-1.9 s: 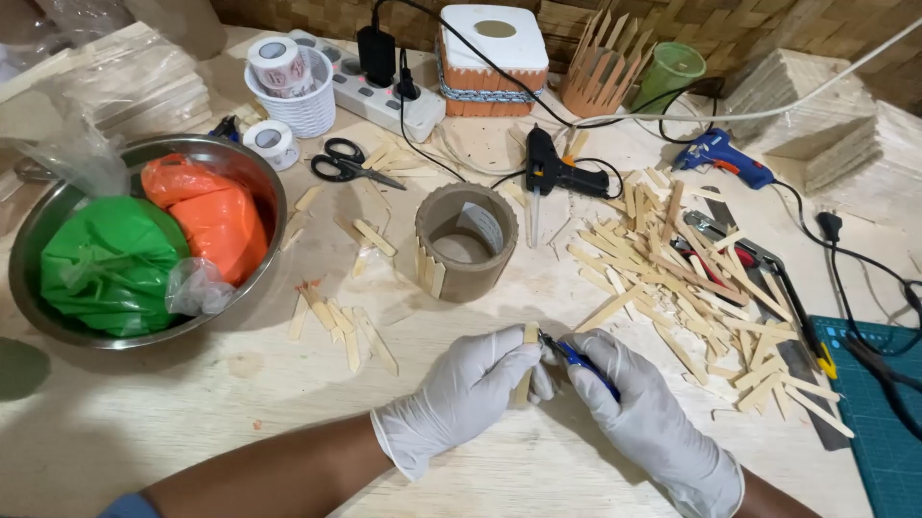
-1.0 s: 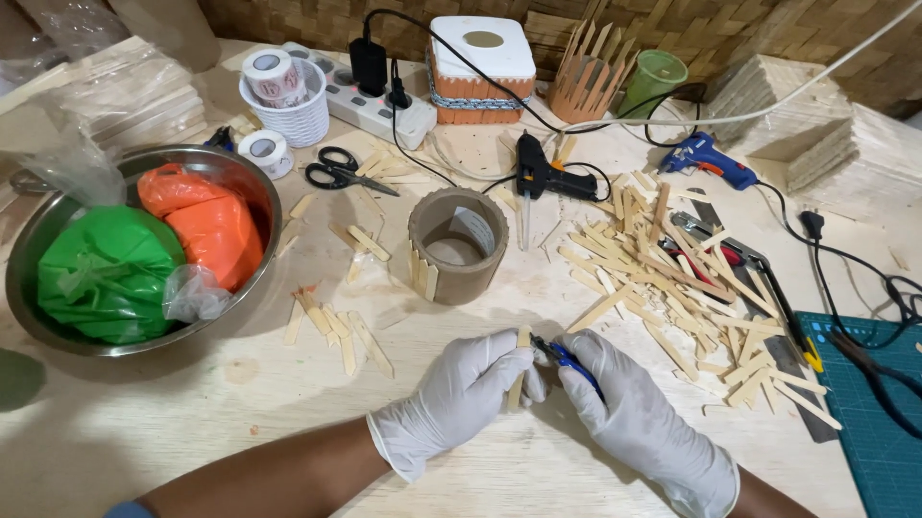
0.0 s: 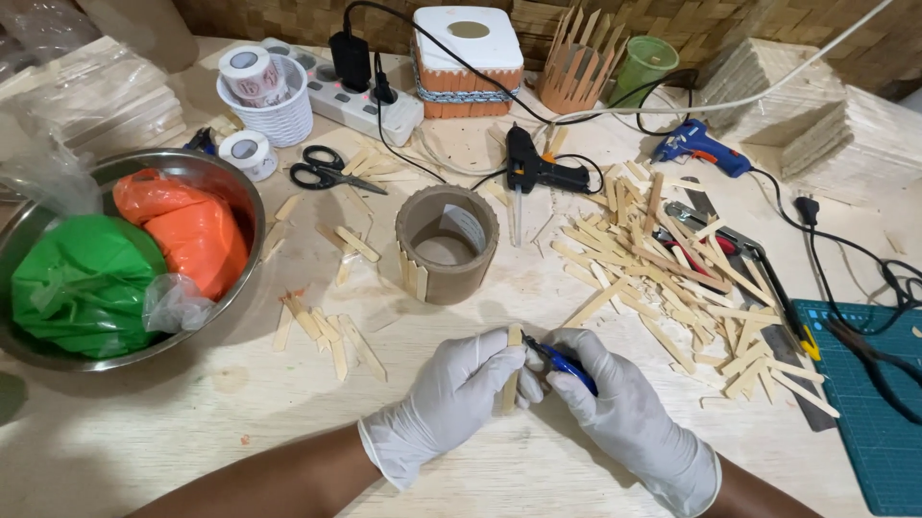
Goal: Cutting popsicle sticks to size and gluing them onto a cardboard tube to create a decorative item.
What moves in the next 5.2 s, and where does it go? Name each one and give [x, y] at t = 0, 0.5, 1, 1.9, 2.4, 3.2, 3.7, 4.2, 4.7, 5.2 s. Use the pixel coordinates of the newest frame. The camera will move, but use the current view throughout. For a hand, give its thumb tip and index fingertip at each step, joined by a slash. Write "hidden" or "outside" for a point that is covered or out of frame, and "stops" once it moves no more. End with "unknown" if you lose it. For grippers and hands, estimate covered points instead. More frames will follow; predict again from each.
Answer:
wooden popsicle stick: [510, 370] [510, 368] [511, 370] [520, 380] [509, 374] [505, 349] [500, 349] [503, 333] [511, 334] [511, 339]
blue-handled cutting pliers: [565, 366] [564, 368] [563, 368] [567, 377] [565, 367] [596, 335] [564, 335] [563, 348] [584, 342] [562, 363]
left hand: [520, 349]/[533, 372] [519, 350]/[533, 372] [519, 352]/[529, 377] [532, 368]/[543, 398] [521, 358]/[530, 388] [495, 315]/[522, 375] [493, 314]/[530, 374] [494, 329]/[506, 355] [512, 336]/[517, 347] [516, 335]/[517, 343]
right hand: [556, 377]/[551, 345] [552, 381]/[547, 352] [553, 381]/[563, 366] [555, 380]/[560, 388] [553, 380]/[548, 361] [581, 344]/[593, 299] [551, 355]/[569, 303] [568, 398]/[595, 327] [602, 373]/[590, 327] [591, 376]/[558, 385]

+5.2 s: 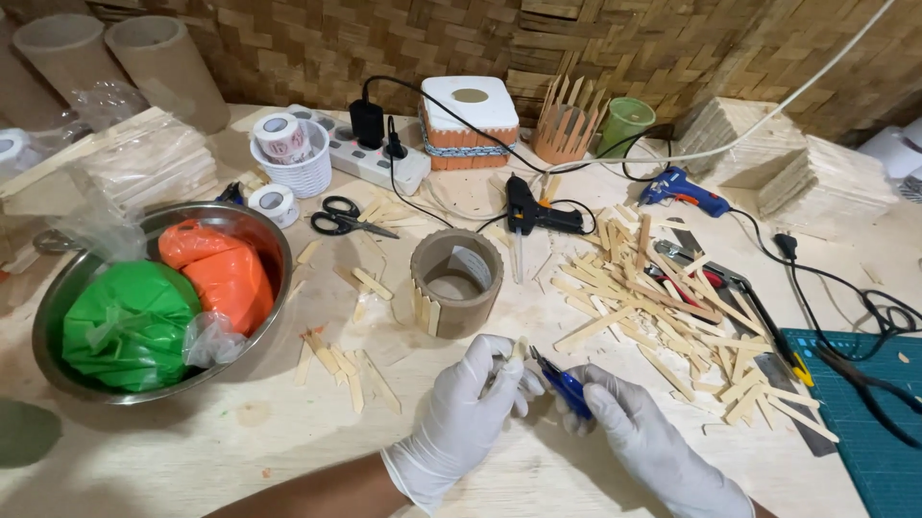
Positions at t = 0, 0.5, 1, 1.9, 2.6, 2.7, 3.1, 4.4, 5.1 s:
wooden popsicle stick: [514, 363] [524, 391] [521, 381] [525, 387] [529, 390] [529, 390] [530, 390] [522, 404] [525, 374]
blue-handled cutting pliers: [563, 386] [576, 405] [574, 408] [573, 407] [574, 407] [573, 405] [570, 402] [569, 395] [577, 394]
left hand: [519, 358]/[520, 367] [529, 397]/[528, 382] [526, 386]/[528, 383] [526, 389]/[534, 384] [524, 397]/[535, 386] [525, 396]/[538, 389] [528, 398]/[540, 387] [521, 368]/[544, 391] [527, 369]/[537, 389]
right hand: [590, 395]/[561, 408] [591, 426]/[560, 385] [570, 425]/[556, 379] [571, 418]/[546, 379] [571, 417]/[555, 391] [573, 418]/[559, 390] [576, 417]/[561, 389] [578, 404]/[551, 392] [575, 405]/[576, 383]

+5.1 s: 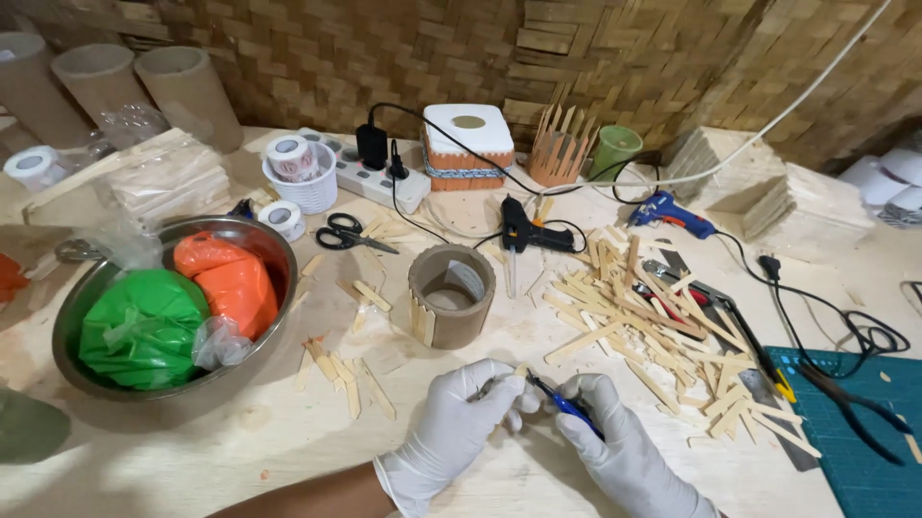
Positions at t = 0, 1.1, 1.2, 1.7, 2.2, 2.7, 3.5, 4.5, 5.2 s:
wooden popsicle stick: [516, 384] [506, 404] [507, 402] [511, 398] [516, 392] [515, 398] [518, 404] [510, 411] [515, 411]
left hand: [518, 380]/[528, 399] [521, 382]/[528, 393] [521, 384]/[526, 392] [524, 388]/[527, 397] [527, 387]/[536, 398] [526, 390]/[536, 399] stops
right hand: [566, 418]/[567, 397] [563, 421]/[550, 382] [562, 421]/[547, 381] [560, 420]/[544, 390] [561, 417]/[545, 412] [560, 418]/[546, 408] [554, 422]/[552, 417] [555, 426]/[546, 404] [554, 422]/[555, 378]

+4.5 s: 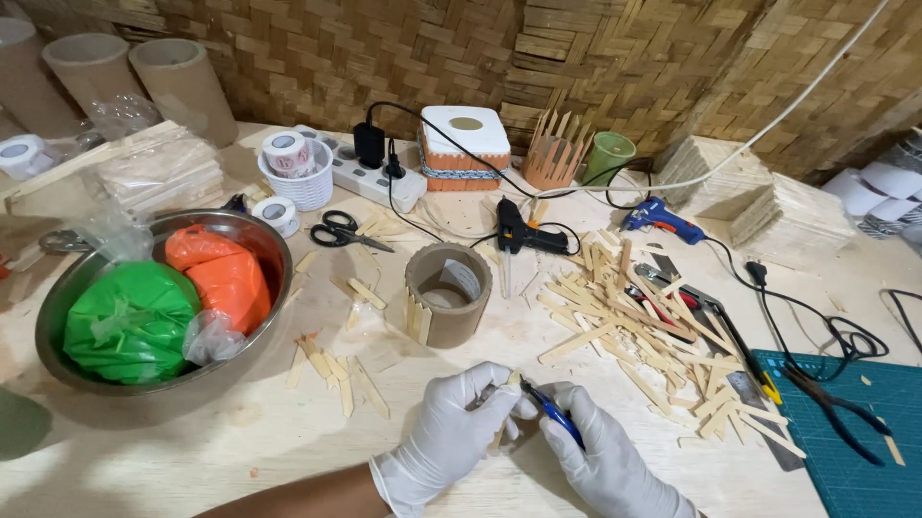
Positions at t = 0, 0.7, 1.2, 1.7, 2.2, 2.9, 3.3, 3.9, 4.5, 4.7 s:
wooden popsicle stick: [504, 407] [508, 408] [516, 402] [513, 399] [516, 399] [518, 430] [510, 389] [543, 414] [551, 445] [535, 453]
blue-handled cutting pliers: [556, 413] [557, 416] [559, 419] [555, 417] [581, 389] [608, 375] [565, 373] stops
left hand: [516, 388]/[526, 398] [521, 393]/[528, 402] [524, 398]/[530, 417] [523, 397]/[529, 408] [526, 401]/[533, 414] [529, 401]/[541, 413] [510, 374]/[520, 381] [543, 390]/[544, 396] [546, 452]/[535, 412] [544, 457]/[542, 429]
right hand: [548, 423]/[539, 402] [546, 420]/[547, 376] [548, 421]/[542, 411] [549, 425]/[527, 409] [554, 403]/[555, 381] [584, 378]/[582, 358] [550, 384]/[569, 353] [544, 445]/[536, 455] [560, 451]/[568, 447] [578, 465]/[579, 469]

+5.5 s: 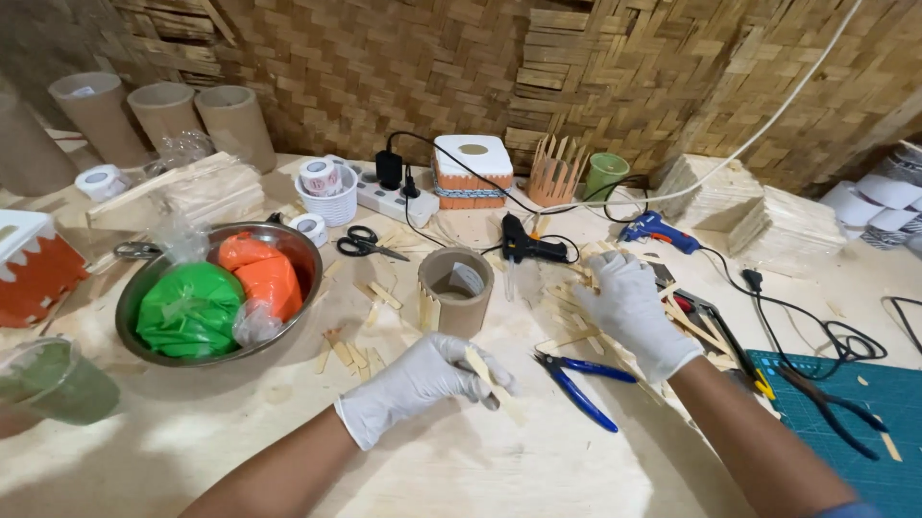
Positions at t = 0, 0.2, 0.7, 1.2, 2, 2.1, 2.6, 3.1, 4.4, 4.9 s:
wooden popsicle stick: [493, 384] [503, 402] [496, 395] [497, 392] [497, 376] stops
black hot glue gun: [526, 245] [526, 245] [523, 240] [608, 241] [565, 377] [563, 379] [563, 374] [563, 373] [559, 371] [558, 379]
left hand: [501, 399]/[506, 376] [507, 408]/[515, 403] [501, 400]/[509, 394] [502, 394]/[508, 380] [500, 388]/[496, 373] [500, 384]/[497, 369] [501, 388]/[497, 359] [502, 389]/[497, 359] [500, 386]/[493, 368] [497, 384]/[491, 370]
right hand: [572, 289]/[584, 266] [541, 267]/[555, 235] [549, 257]/[538, 229] [597, 266]/[602, 282] [569, 400]/[563, 380] [565, 401]/[569, 380] [566, 395]/[566, 380] [562, 393]/[558, 384] [559, 394]/[557, 384] [553, 406]/[565, 396]

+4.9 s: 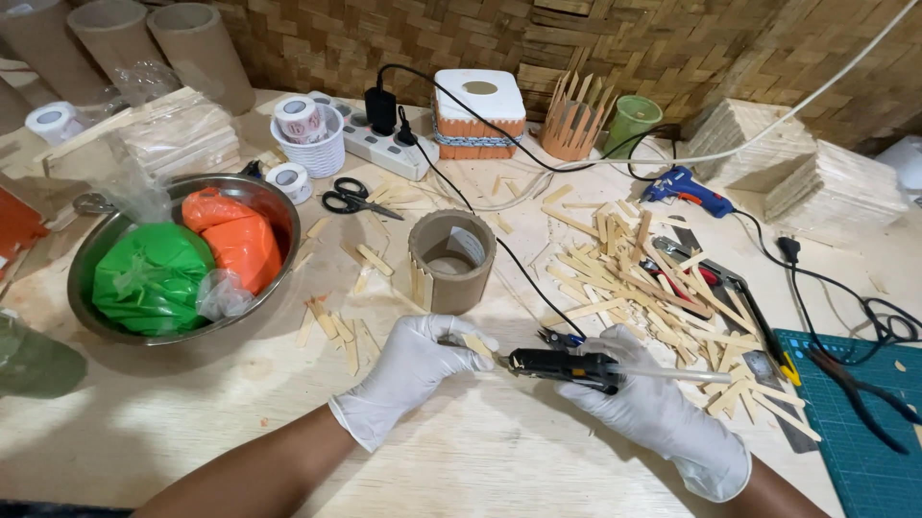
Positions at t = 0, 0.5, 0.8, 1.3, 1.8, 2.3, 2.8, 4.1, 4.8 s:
wooden popsicle stick: [488, 354] [492, 356] [495, 366] [490, 360] [522, 395] [695, 447] [679, 412] [518, 348] [522, 360]
black hot glue gun: [565, 367] [612, 280] [563, 208] [522, 197] [530, 200] stops
cardboard tube with glued sticks: [449, 262] [449, 262] [449, 262] [449, 262] [449, 262] [449, 262] [460, 270] [512, 328] [513, 335]
left hand: [496, 367]/[489, 351] [503, 370]/[495, 339] [504, 377]/[498, 347] [493, 366]/[489, 339] [515, 396]/[511, 366] [478, 342]/[488, 306] [485, 301]/[431, 292] [442, 271]/[491, 272] [502, 351]/[504, 354]
right hand: [557, 391]/[571, 378] [608, 299]/[606, 309] [565, 242]/[572, 218] [539, 240]/[539, 211] [561, 434]/[581, 447] [682, 425]/[714, 453] [705, 444]/[726, 452] [564, 370]/[560, 383] [559, 375]/[558, 386]

